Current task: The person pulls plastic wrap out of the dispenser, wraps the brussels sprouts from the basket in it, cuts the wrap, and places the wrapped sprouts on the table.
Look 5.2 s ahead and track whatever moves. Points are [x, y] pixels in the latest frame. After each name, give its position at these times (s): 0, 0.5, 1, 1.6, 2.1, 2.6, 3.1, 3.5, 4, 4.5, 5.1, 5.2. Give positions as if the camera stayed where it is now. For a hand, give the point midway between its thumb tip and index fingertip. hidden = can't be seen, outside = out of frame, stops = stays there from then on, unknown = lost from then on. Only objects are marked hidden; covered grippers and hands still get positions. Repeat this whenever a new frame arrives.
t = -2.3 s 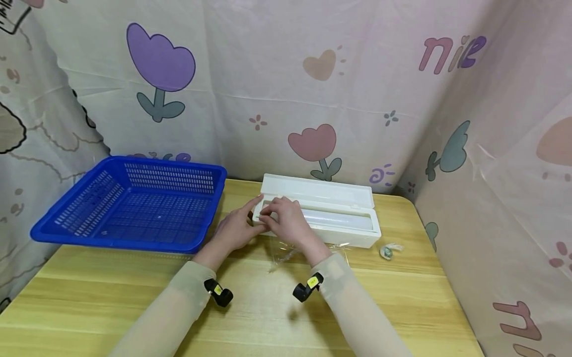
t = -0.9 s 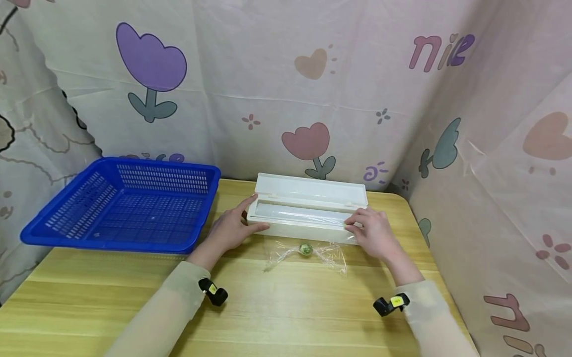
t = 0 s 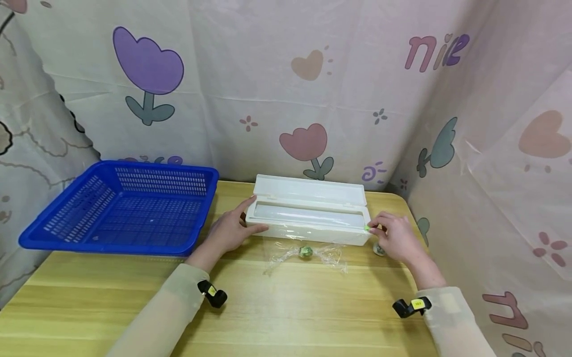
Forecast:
left hand: [255, 210] [261, 217] [262, 229] [257, 254] [256, 274] [259, 276] [297, 262] [301, 254] [297, 262] [296, 257] stops
right hand: [366, 231] [355, 232] [355, 236] [360, 256] [355, 276] [348, 280] [307, 259] [298, 255] [297, 259] stops

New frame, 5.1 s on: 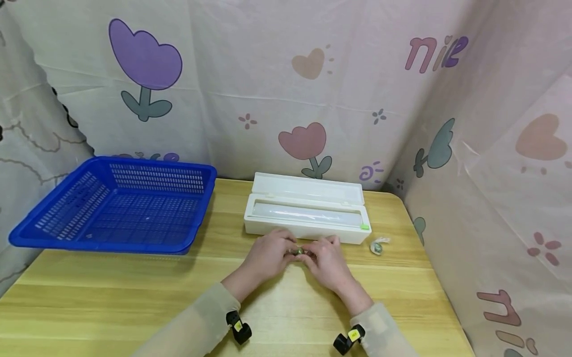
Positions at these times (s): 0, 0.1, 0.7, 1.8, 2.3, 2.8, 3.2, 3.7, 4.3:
brussels sprout in plastic wrap: [299, 252] [300, 253] [298, 265] [295, 270] [293, 272] [292, 269] stops
clear plastic wrap sheet: [299, 253] [300, 254] [290, 276] [293, 258] [293, 260] [287, 261] stops
left hand: [293, 258] [291, 258] [292, 268] [289, 266] [288, 261] [284, 265] [286, 269] [283, 264] [286, 273]
right hand: [292, 256] [292, 256] [291, 273] [291, 270] [291, 271] [287, 270] [285, 273] stops

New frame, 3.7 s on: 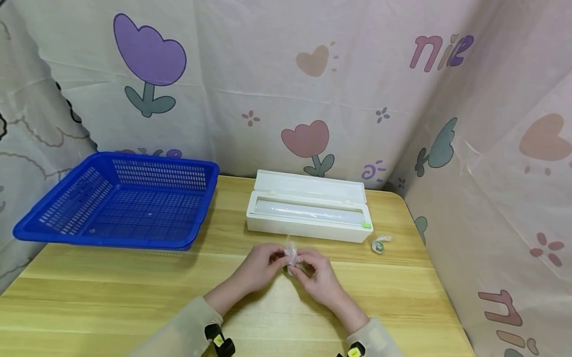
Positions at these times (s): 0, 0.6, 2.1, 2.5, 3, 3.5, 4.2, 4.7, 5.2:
brussels sprout in plastic wrap: [290, 268] [290, 266] [292, 269] [291, 272] [291, 276] [293, 282] [295, 297] [292, 303] [290, 309]
clear plastic wrap sheet: [291, 257] [288, 258] [292, 263] [290, 268] hidden hidden hidden hidden hidden
left hand: [285, 262] [288, 271] [287, 271] [285, 278] [286, 283] [291, 288] [290, 307] [286, 314] [284, 320]
right hand: [283, 271] [283, 270] [285, 271] [284, 274] [283, 285] [286, 291] [285, 308] [283, 317] [283, 319]

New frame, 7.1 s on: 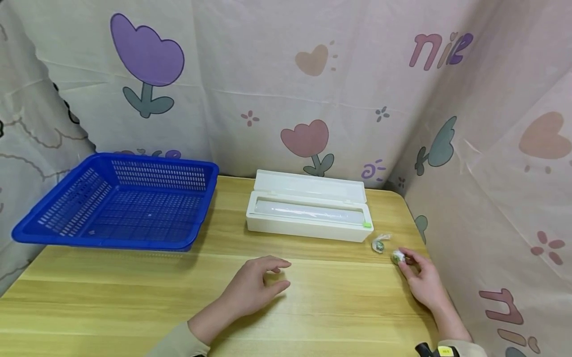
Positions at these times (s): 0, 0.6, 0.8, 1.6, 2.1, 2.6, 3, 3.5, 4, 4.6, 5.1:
brussels sprout in plastic wrap: [379, 245] [379, 245] [381, 245] [357, 247] [312, 264] [301, 270] [297, 273] [296, 278] stops
left hand: [284, 278] [285, 278] [284, 279] [305, 278] [309, 271] [296, 277] [295, 282] [294, 279] [291, 277] [293, 273] [292, 278]
right hand: [397, 258] [380, 246] [375, 247] [351, 254] [306, 273] [294, 280] [290, 280] [288, 285] [287, 280] stops

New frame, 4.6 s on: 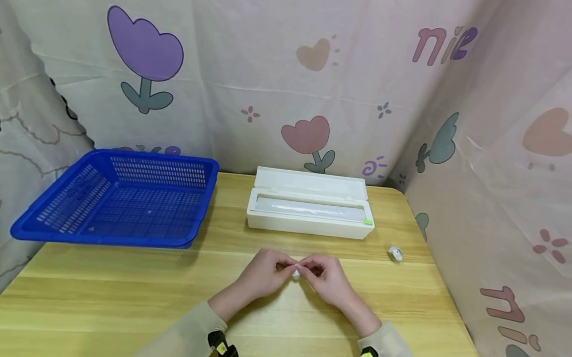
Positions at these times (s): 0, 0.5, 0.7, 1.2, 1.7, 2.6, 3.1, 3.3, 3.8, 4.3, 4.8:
brussels sprout in plastic wrap: [296, 275] [296, 277] [296, 276] [297, 274] [296, 276] [312, 277] [338, 266] [357, 258] [386, 236] stops
left hand: [294, 270] [292, 276] [293, 276] [292, 278] [291, 283] [302, 284] [297, 282] [292, 278] [284, 271] stops
right hand: [291, 272] [290, 275] [290, 274] [289, 280] [291, 284] [302, 283] [329, 271] [349, 262] [380, 236] [381, 235] [384, 234]

